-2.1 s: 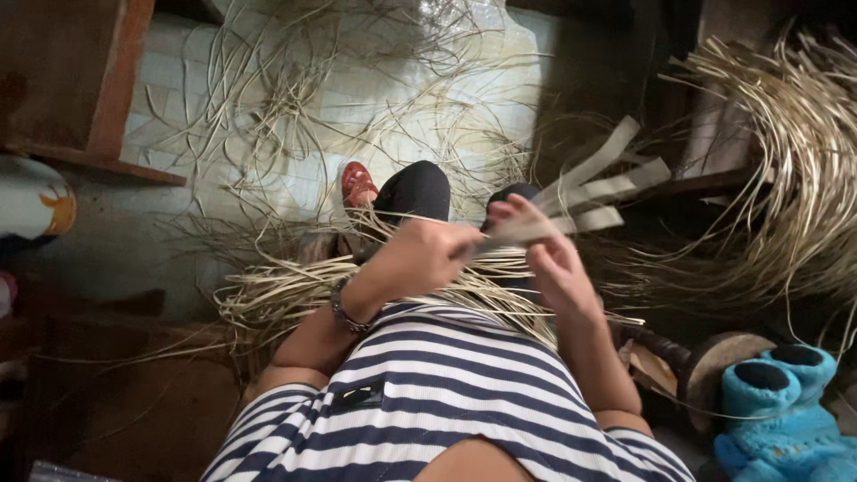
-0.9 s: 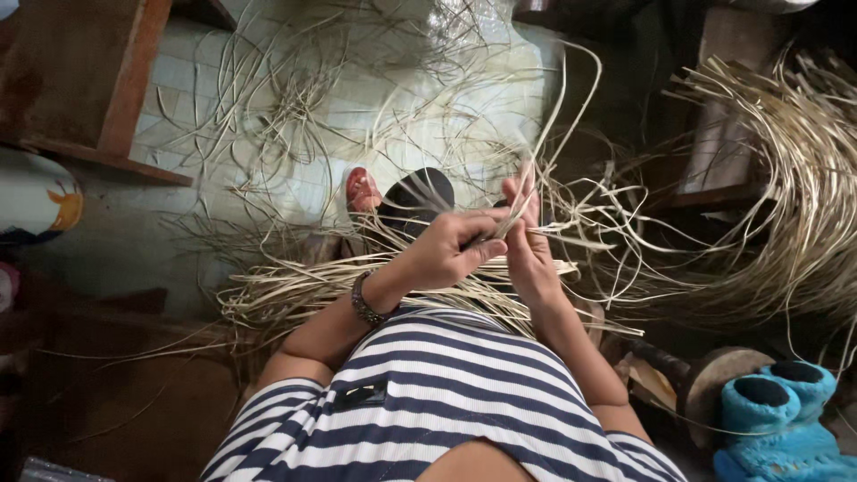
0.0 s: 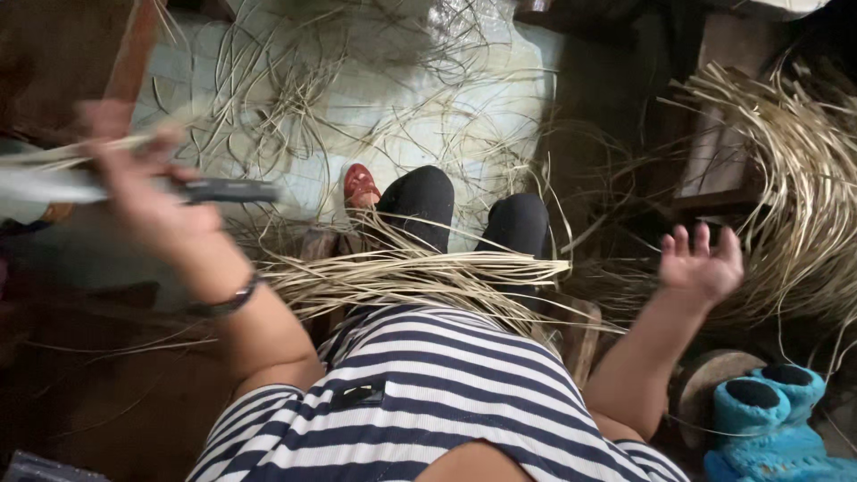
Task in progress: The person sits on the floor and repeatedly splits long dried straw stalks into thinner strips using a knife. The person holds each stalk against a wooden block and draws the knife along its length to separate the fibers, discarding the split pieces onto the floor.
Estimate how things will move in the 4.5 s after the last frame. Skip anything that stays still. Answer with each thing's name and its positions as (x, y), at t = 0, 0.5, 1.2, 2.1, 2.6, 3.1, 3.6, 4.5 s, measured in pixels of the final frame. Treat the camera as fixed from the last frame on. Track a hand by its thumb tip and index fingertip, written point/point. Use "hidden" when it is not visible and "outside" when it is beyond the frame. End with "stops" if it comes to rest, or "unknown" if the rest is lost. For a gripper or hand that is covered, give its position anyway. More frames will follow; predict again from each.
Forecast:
black-handled knife: (134, 189) (421, 196) (438, 210) (442, 220) (436, 219) (449, 225) (447, 224) (437, 216)
small bunch of straw strips: (100, 147) (460, 188) (470, 195) (461, 200) (462, 199) (465, 201) (465, 201) (467, 212)
left hand: (87, 155)/(92, 114) (444, 159)/(454, 163) (478, 191)/(472, 192) (469, 210)/(477, 209) (462, 199)/(469, 198) (484, 217)/(485, 212) (486, 211)/(484, 212) (474, 201)/(467, 217)
right hand: (730, 237)/(724, 228) (482, 222)/(476, 208) (497, 218)/(488, 225) (490, 226)/(479, 228) (485, 225)/(486, 214) (499, 222)/(490, 223) (496, 222)/(493, 222) (485, 238)/(477, 236)

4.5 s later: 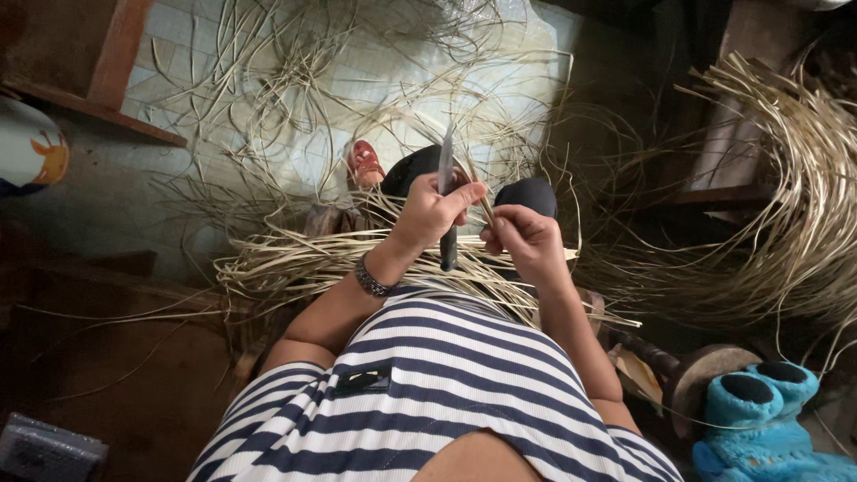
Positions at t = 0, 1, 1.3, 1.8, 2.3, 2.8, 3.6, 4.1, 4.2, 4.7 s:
black-handled knife: (447, 197) (456, 201) (450, 202) (466, 207) (501, 203) (467, 178) (432, 182) (444, 166) (439, 162) (434, 139)
small bunch of straw strips: (478, 194) (482, 176) (476, 169) (517, 158) (513, 185) (489, 200) (498, 167) (488, 223) (488, 223) (483, 186)
left hand: (486, 183)/(478, 199) (497, 188)/(491, 200) (490, 184)/(482, 196) (487, 205)/(474, 226) (530, 200)/(502, 204) (498, 153)/(475, 170) (448, 190)/(449, 186) (510, 213)/(492, 208) (507, 203)/(482, 205) (454, 120)/(447, 128)
right hand: (495, 222)/(486, 219) (503, 207)/(499, 209) (495, 210)/(483, 208) (535, 191)/(520, 195) (506, 221)/(522, 238) (500, 224)/(491, 238) (511, 184)/(502, 189) (502, 211)/(498, 224) (498, 216)/(491, 227) (516, 226)/(517, 239)

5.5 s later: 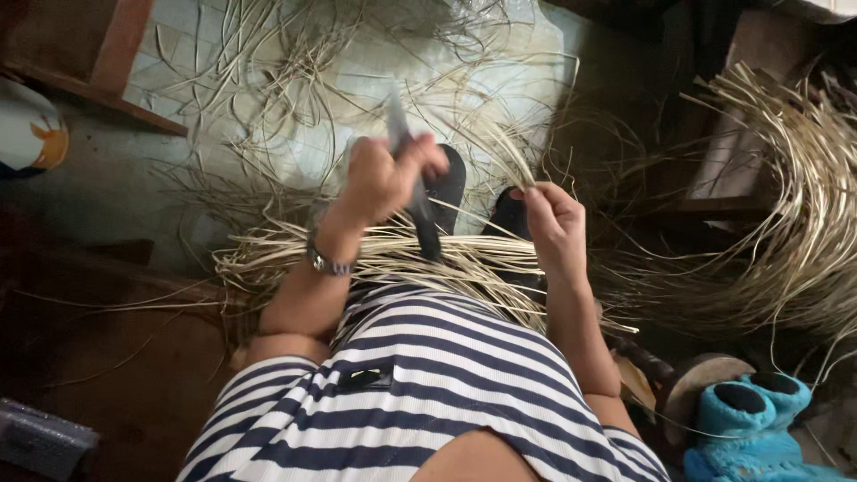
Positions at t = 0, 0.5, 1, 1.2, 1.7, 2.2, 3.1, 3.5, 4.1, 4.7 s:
black-handled knife: (411, 174) (454, 221) (504, 207) (504, 208) (450, 153) (385, 143) (442, 156) (330, 100) (463, 161) (428, 122)
small bunch of straw strips: (516, 163) (507, 172) (518, 207) (520, 217) (505, 202) (507, 170) (504, 197) (569, 218) (509, 230) (530, 177)
left hand: (435, 138)/(444, 175) (479, 197)/(480, 238) (531, 198)/(505, 196) (534, 198)/(500, 208) (474, 128)/(451, 144) (401, 81)/(388, 115) (468, 118)/(444, 130) (336, 55)/(319, 91) (520, 205)/(500, 206) (447, 90)/(435, 107)
right hand: (528, 194)/(514, 194) (516, 198)/(508, 201) (509, 223)/(521, 234) (511, 228)/(522, 237) (547, 245)/(545, 261) (535, 204)/(529, 211) (537, 237)/(534, 248) (623, 267)/(619, 293) (513, 214)/(505, 224) (605, 243)/(633, 267)

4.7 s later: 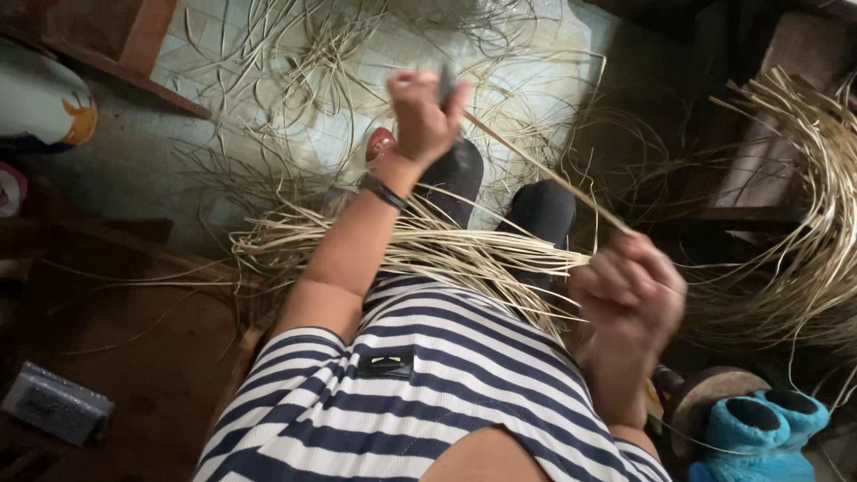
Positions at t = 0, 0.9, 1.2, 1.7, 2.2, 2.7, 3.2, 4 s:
black-handled knife: (447, 114) (495, 201) (520, 202) (423, 116) (490, 197) (496, 208) (377, 92) (516, 205)
small bunch of straw strips: (549, 174) (514, 198) (536, 207) (553, 193) (516, 198) (525, 202) (515, 191) (519, 235)
left hand: (469, 82)/(455, 99) (542, 178)/(523, 184) (559, 186)/(520, 199) (446, 90)/(418, 104) (532, 168)/(498, 184) (544, 175)/(517, 189) (390, 55)/(372, 82) (548, 228)/(542, 223)
right hand: (622, 245)/(649, 271) (518, 217)/(517, 214) (542, 226)/(546, 229) (682, 271)/(679, 290) (508, 214)/(515, 191) (523, 212)/(527, 225) (609, 284)/(617, 316) (535, 227)/(527, 237)

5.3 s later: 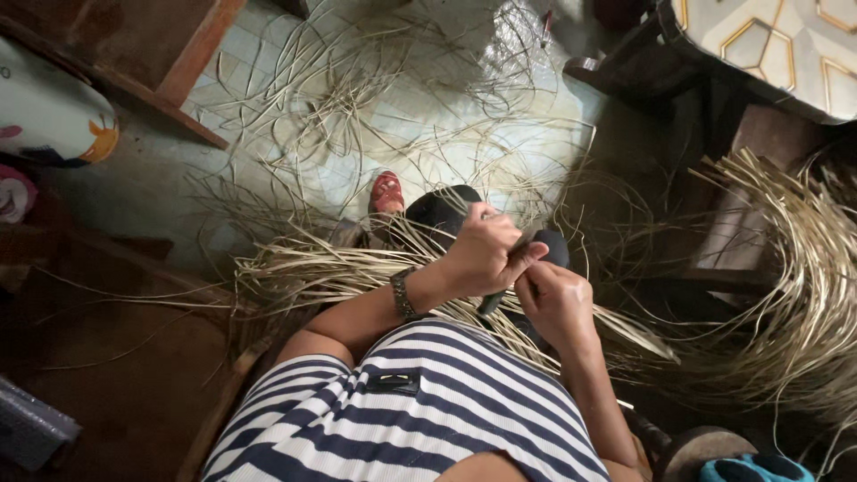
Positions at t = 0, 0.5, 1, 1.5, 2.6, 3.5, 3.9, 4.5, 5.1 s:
black-handled knife: (516, 257) (509, 256) (417, 174) (412, 204) (455, 220) (482, 246) (467, 218) (483, 251) (486, 249)
small bunch of straw strips: (528, 270) (523, 269) (540, 263) (634, 222) (511, 232) (518, 236) (506, 231) (532, 228) (523, 244)
left hand: (543, 253)/(516, 260) (537, 243)/(507, 250) (424, 128)/(420, 171) (401, 159)/(426, 193) (477, 193)/(477, 207) (525, 234)/(521, 239) (500, 208)/(491, 214) (530, 246)/(521, 240) (521, 243)/(514, 244)
right hand: (519, 279)/(530, 289) (521, 276)/(525, 292) (630, 344)/(636, 337) (652, 265)/(635, 263) (533, 269)/(527, 267) (531, 243)/(517, 247) (527, 260)/(517, 249) (535, 256)/(535, 254) (531, 243)/(522, 244)

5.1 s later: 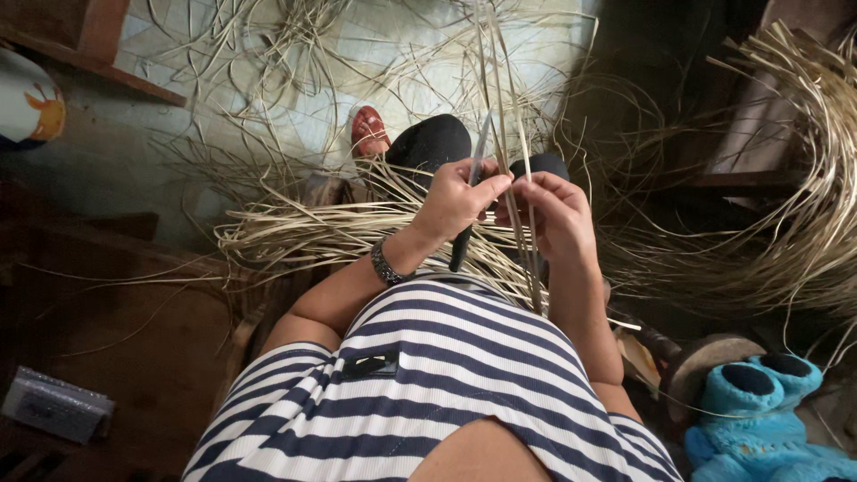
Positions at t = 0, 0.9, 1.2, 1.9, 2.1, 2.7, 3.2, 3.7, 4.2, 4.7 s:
black-handled knife: (471, 191) (465, 185) (469, 175) (473, 193) (484, 190) (405, 111) (459, 158) (479, 173) (385, 92) (291, 65)
small bunch of straw strips: (512, 181) (508, 163) (513, 168) (489, 152) (516, 187) (620, 182) (576, 159) (528, 178) (585, 189) (575, 171)
left hand: (510, 179)/(502, 181) (515, 184)/(505, 175) (511, 167)/(505, 169) (509, 183)/(487, 176) (520, 172)/(490, 181) (417, 66)/(411, 106) (486, 117)/(470, 138) (507, 139)/(484, 159) (400, 53)/(387, 85) (281, 10)/(279, 48)
right hand: (520, 180)/(510, 181) (520, 188)/(519, 181) (533, 177)/(517, 179) (509, 205)/(507, 206) (516, 216)/(516, 220) (838, 312)/(844, 315) (551, 179)/(551, 167) (504, 191)/(505, 202) (688, 247)/(674, 240) (840, 297)/(826, 296)

